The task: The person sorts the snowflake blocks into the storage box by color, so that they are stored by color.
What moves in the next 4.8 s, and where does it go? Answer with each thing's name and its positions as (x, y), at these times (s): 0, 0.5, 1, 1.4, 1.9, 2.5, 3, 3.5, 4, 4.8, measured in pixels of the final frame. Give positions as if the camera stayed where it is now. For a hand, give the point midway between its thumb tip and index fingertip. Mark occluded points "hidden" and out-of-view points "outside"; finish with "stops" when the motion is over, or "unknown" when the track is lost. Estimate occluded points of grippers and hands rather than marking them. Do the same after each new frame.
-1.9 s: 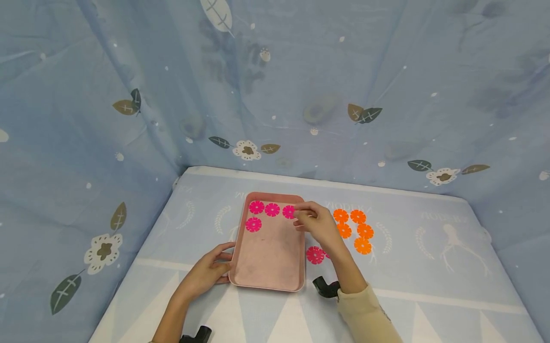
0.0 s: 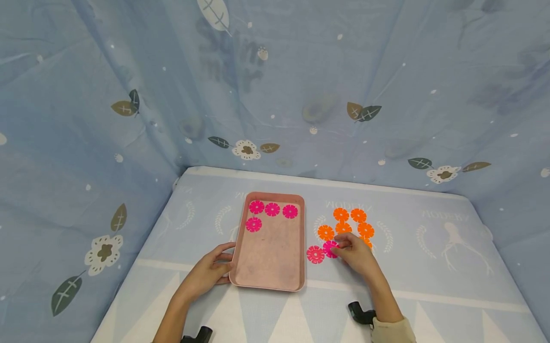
magenta snowflake block: (331, 249) (331, 248) (332, 249) (333, 250) (332, 247) (330, 238) (317, 223) (294, 210) (273, 211) (269, 223)
right hand: (332, 245) (331, 249) (335, 247) (337, 246) (336, 243) (333, 233) (321, 218) (298, 205) (276, 206) (273, 217)

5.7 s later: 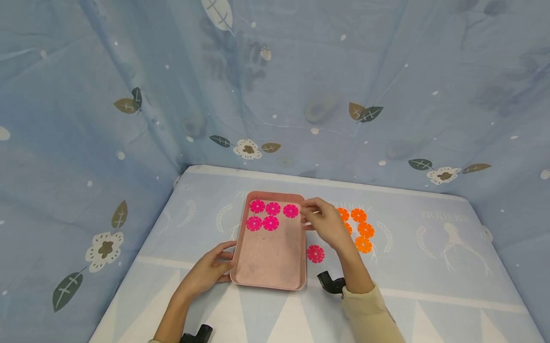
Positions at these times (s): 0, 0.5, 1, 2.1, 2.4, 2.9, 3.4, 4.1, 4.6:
coral pink snowflake block: (315, 253) (315, 253) (315, 253) (316, 253) (316, 252) (317, 253) (318, 252) (321, 237) (306, 217)
right hand: (298, 208) (315, 219) (321, 234) (316, 251) (314, 253) (318, 250) (320, 247) (322, 231) (308, 212)

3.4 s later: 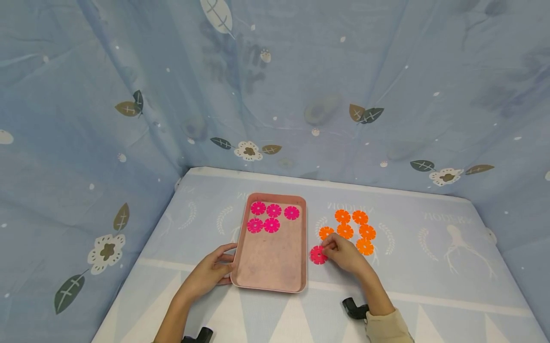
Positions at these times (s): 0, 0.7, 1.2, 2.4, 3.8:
coral pink snowflake block: (319, 254) (321, 239) (306, 219) (289, 227) (289, 228)
right hand: (321, 249) (323, 233) (308, 213) (294, 215) (337, 218)

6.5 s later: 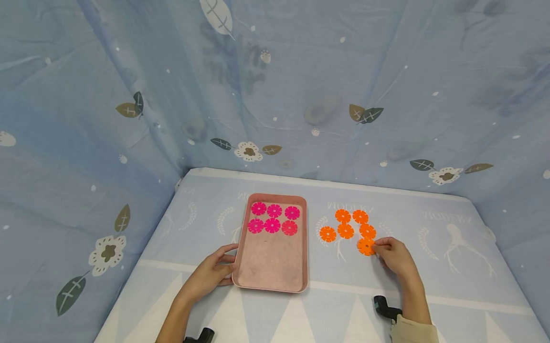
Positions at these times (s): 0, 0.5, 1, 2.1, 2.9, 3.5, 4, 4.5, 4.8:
orange snowflake block: (366, 247) (361, 244) (346, 225) (279, 214) (254, 234) (251, 246) stops
right hand: (373, 247) (367, 243) (350, 227) (282, 213) (255, 231) (253, 240) (263, 235) (285, 227) (299, 224)

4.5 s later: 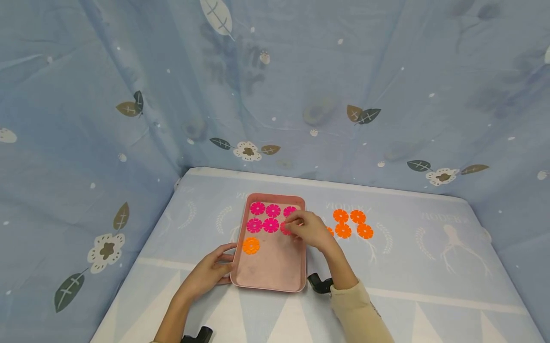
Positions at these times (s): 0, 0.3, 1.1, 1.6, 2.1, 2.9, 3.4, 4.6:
orange snowflake block: (331, 232) (331, 232) (331, 232) (326, 232) (326, 232) (326, 234) (324, 227) (279, 214)
right hand: (283, 226) (297, 223) (324, 226) (327, 232) (327, 234) (331, 231) (329, 223) (283, 210)

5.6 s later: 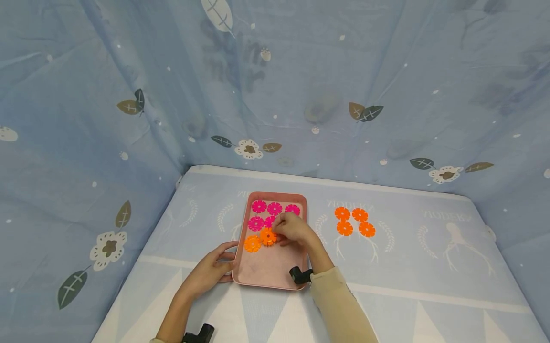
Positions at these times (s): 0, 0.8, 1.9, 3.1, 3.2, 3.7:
right hand: (269, 230) (271, 233) (317, 226) (368, 234) stops

